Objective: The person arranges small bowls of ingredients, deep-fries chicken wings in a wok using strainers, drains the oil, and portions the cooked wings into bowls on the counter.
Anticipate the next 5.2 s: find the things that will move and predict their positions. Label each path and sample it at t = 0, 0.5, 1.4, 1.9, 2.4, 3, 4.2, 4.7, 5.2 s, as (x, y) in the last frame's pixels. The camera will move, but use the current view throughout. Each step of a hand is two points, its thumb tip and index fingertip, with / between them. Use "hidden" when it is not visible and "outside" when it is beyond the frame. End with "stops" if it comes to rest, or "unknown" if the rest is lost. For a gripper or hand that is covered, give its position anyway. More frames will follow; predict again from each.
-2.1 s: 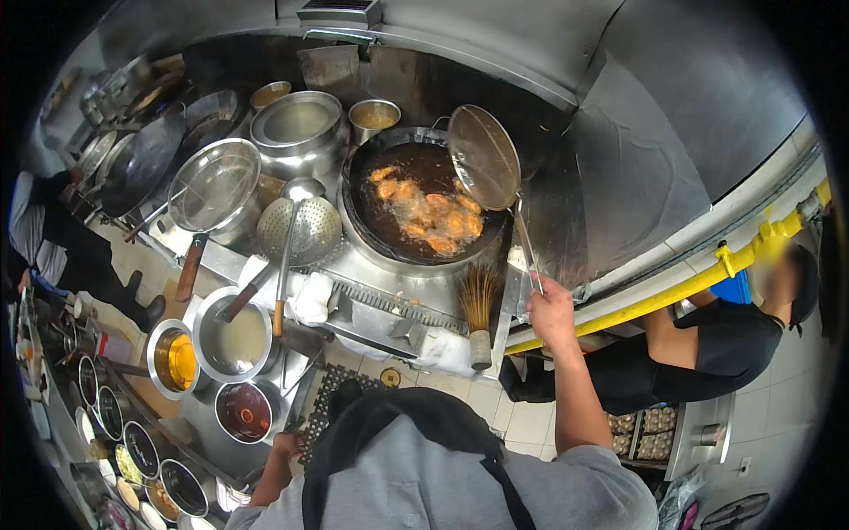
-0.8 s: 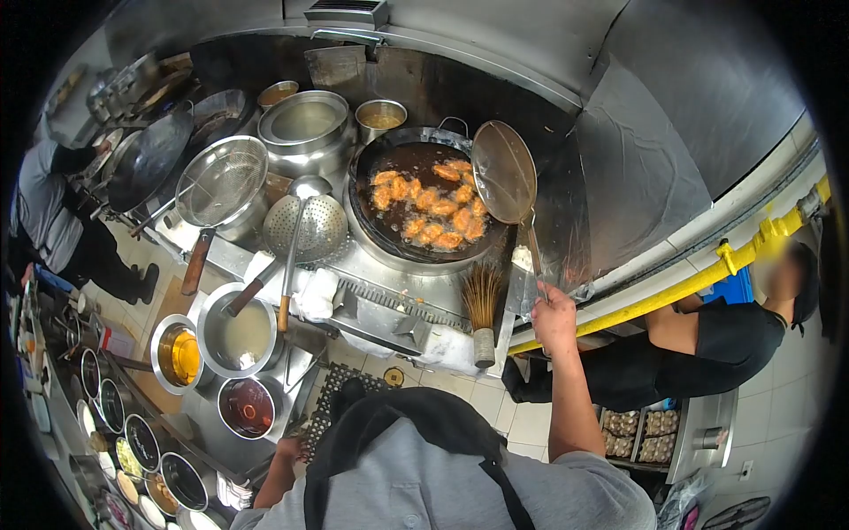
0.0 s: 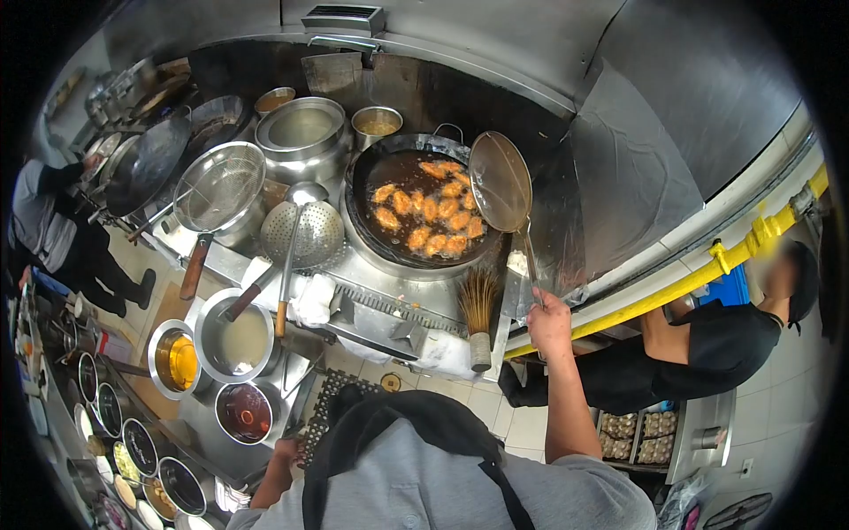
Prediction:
long-handled fine mesh skimmer: (500, 183) (498, 182) (493, 187) (465, 195) (439, 209) (416, 173) (512, 176) (506, 183) (505, 180)
batch of fried chicken wings: (431, 209) (431, 209) (431, 209) (424, 213) (407, 208) (412, 200) (423, 193) stops
right hand: (534, 307)/(533, 292) (533, 307)/(532, 291) (528, 309)/(526, 293) (504, 311)/(502, 294) (482, 307)/(476, 298) (471, 276)/(468, 263) (540, 297)/(540, 281) (534, 300)/(534, 285) (534, 294)/(533, 278)

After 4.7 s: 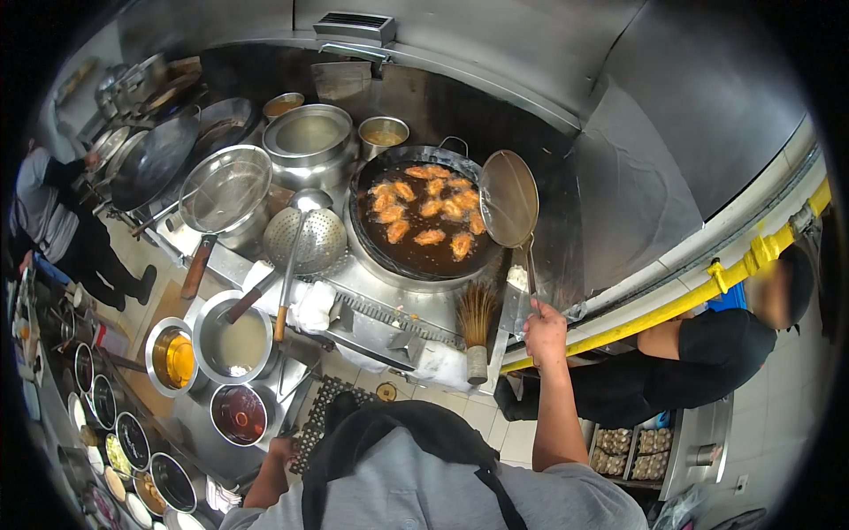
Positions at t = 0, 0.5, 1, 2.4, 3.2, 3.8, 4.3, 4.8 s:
long-handled fine mesh skimmer: (509, 199) (508, 196) (497, 190) (414, 183) (471, 175) (499, 194) (485, 190) (482, 190)
batch of fried chicken wings: (427, 207) (427, 207) (427, 207) (393, 212) (419, 224) stops
right hand: (532, 316)/(533, 301) (533, 310)/(532, 294) (499, 279)/(498, 267) (460, 287)/(458, 271) (519, 308)/(517, 291) (533, 322)/(532, 306) (522, 321)/(521, 303) (519, 321)/(519, 304)

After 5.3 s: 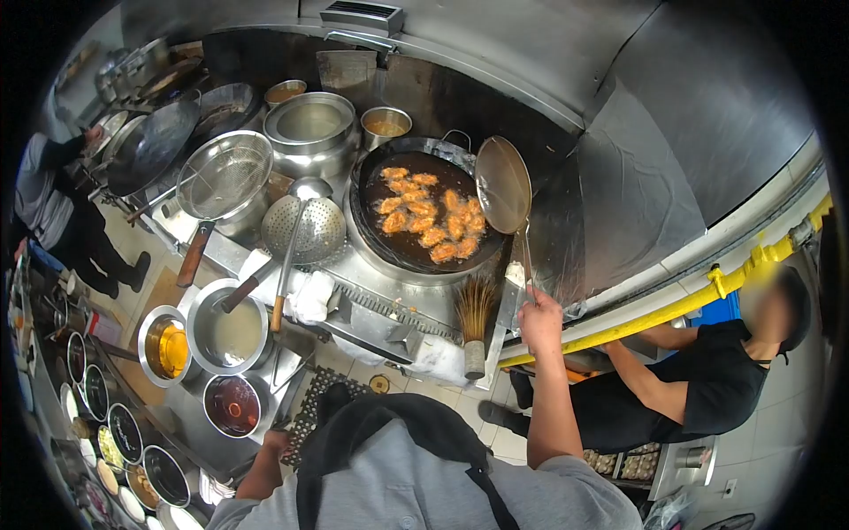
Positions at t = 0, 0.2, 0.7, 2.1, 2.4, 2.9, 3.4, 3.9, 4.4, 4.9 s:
long-handled fine mesh skimmer: (503, 184) (507, 185) (457, 227) (442, 201) (454, 184) (420, 207) (426, 210) stops
batch of fried chicken wings: (431, 213) (431, 213) (419, 210) (416, 202) (407, 206) (398, 215) (425, 234) stops
left hand: (292, 433)/(294, 436) (292, 433)/(295, 436) (297, 440)/(296, 440) (289, 431)/(293, 433) (294, 439)/(293, 439) (294, 458)/(294, 453) (312, 491)/(313, 489) (325, 514)/(322, 511) (315, 479)/(308, 480) (322, 511)/(319, 508)
right hand: (527, 305)/(528, 286) (519, 293)/(522, 273) (485, 308)/(483, 300) (470, 294)/(467, 287) (474, 289)/(475, 277) (438, 326)/(454, 304) (410, 274)/(408, 255) (407, 421)/(402, 391) (470, 448)/(477, 446) (457, 429)/(461, 422)

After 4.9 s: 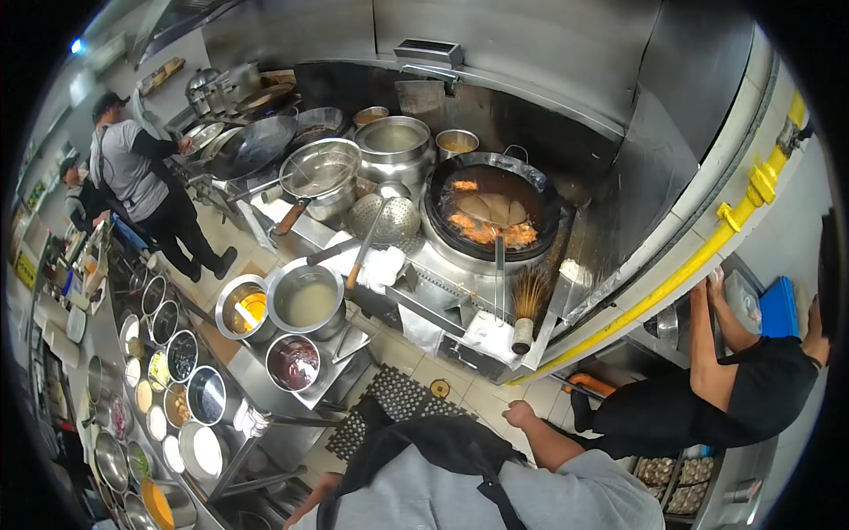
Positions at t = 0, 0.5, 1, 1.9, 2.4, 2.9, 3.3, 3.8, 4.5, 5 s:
left hand: (347, 478)/(346, 477) (349, 459)/(347, 460) (354, 457)/(354, 455) (353, 459)/(355, 454) (354, 463)/(352, 454) (355, 468)/(354, 461) (355, 467)/(353, 463) (352, 464)/(351, 461) (348, 466)/(349, 468) (314, 487)/(314, 482)
right hand: (501, 415)/(507, 411) (503, 436)/(511, 439) (503, 421)/(512, 426) (505, 431)/(512, 434) (504, 430)/(510, 434) (505, 434)/(513, 434) (504, 432)/(511, 434) (501, 430)/(508, 434) (502, 411)/(502, 415) (452, 427)/(455, 421)

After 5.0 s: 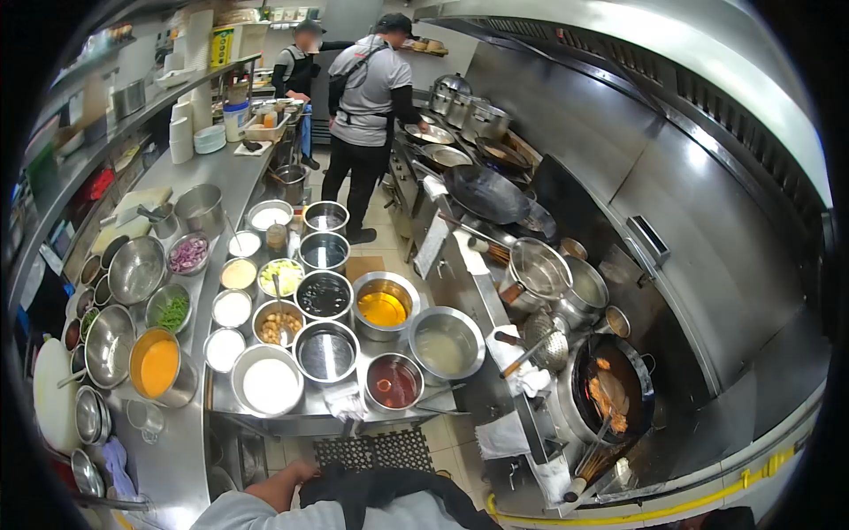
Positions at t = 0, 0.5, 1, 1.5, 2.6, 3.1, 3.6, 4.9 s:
left hand: (317, 479)/(316, 474) (284, 471)/(280, 471) (266, 466)/(280, 464) unknown
right hand: (469, 519)/(472, 515) (434, 495)/(445, 488) (439, 522)/(443, 527) (433, 523)/(434, 528) stops

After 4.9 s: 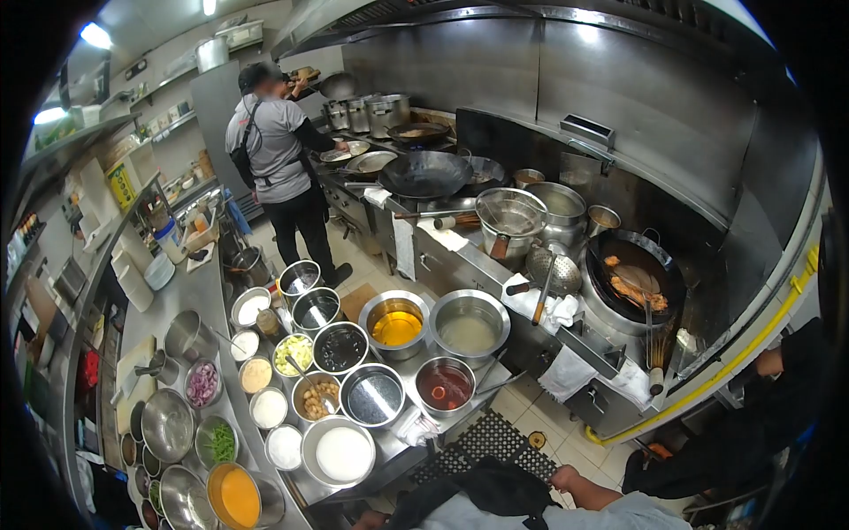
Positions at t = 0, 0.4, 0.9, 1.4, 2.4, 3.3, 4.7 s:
long-handled fine mesh skimmer: (635, 280) (635, 280) (635, 280) (635, 280) (669, 278) (636, 267) (655, 253)
batch of fried chicken wings: (631, 290) (631, 290) (631, 290) (631, 290) (642, 280) (629, 263) (642, 265)
right hand: (548, 483)/(552, 487) (552, 485)/(551, 485) (558, 483)/(563, 481) (637, 356)/(647, 343) (700, 328)/(697, 321) (666, 322)/(663, 319) (681, 315)/(680, 308)

